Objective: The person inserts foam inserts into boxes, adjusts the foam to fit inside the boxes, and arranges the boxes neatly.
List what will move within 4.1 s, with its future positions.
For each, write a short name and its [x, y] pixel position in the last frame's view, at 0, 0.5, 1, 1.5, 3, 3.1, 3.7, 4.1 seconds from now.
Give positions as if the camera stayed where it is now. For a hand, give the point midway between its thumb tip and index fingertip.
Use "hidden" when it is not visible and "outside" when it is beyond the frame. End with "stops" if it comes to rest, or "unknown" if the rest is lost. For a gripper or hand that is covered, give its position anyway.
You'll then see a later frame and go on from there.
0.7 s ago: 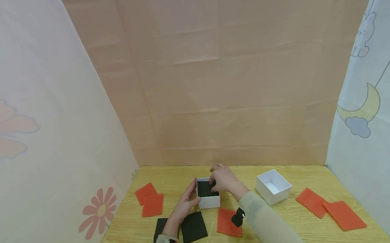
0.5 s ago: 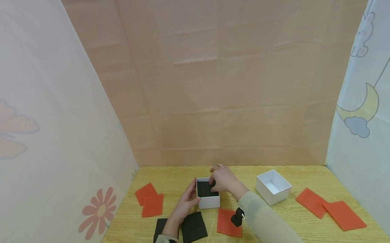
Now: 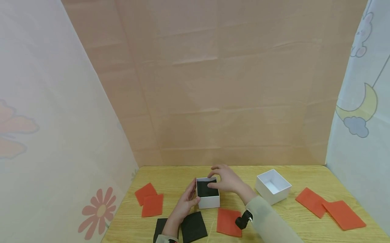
black foam square: [160, 228] [160, 228] [160, 228] [160, 228] [172, 227] [172, 227] [170, 227] [171, 224]
left hand: [201, 189] [201, 189] [201, 189] [199, 189] [175, 235] [175, 235] [175, 232] [177, 228]

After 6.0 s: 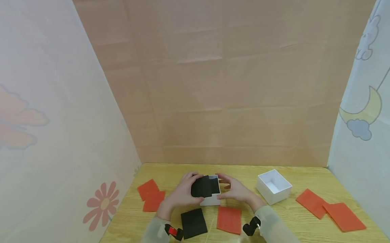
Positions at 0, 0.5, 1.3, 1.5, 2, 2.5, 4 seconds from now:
black foam square: [202, 187] [208, 184] stops
left hand: [207, 189] [212, 186] [215, 186] [214, 186] [208, 180] [202, 184] [206, 183]

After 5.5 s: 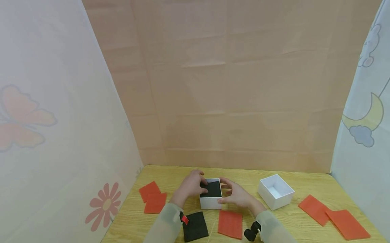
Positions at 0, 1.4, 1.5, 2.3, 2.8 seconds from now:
left hand: [210, 192] [200, 186] [196, 188] [197, 216] [198, 225]

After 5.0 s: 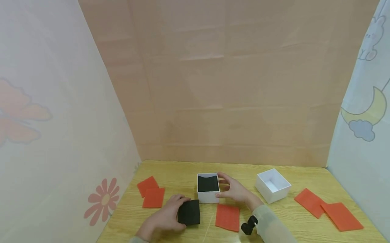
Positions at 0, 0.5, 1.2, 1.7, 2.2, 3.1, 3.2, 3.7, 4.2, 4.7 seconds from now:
black foam square: [190, 213] [188, 201] [197, 187] [205, 181] stops
left hand: [191, 216] [189, 205] [198, 190] [206, 183] [208, 182] [210, 183] [210, 183] [209, 182] [210, 184] [206, 179]

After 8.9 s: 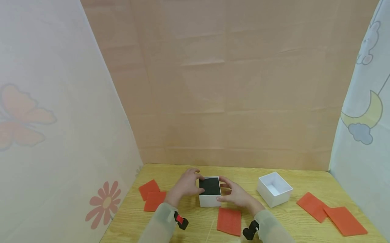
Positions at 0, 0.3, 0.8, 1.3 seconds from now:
left hand: [207, 189] [208, 189] [208, 187] [198, 185]
right hand: [221, 189] [221, 189] [221, 188] [239, 179]

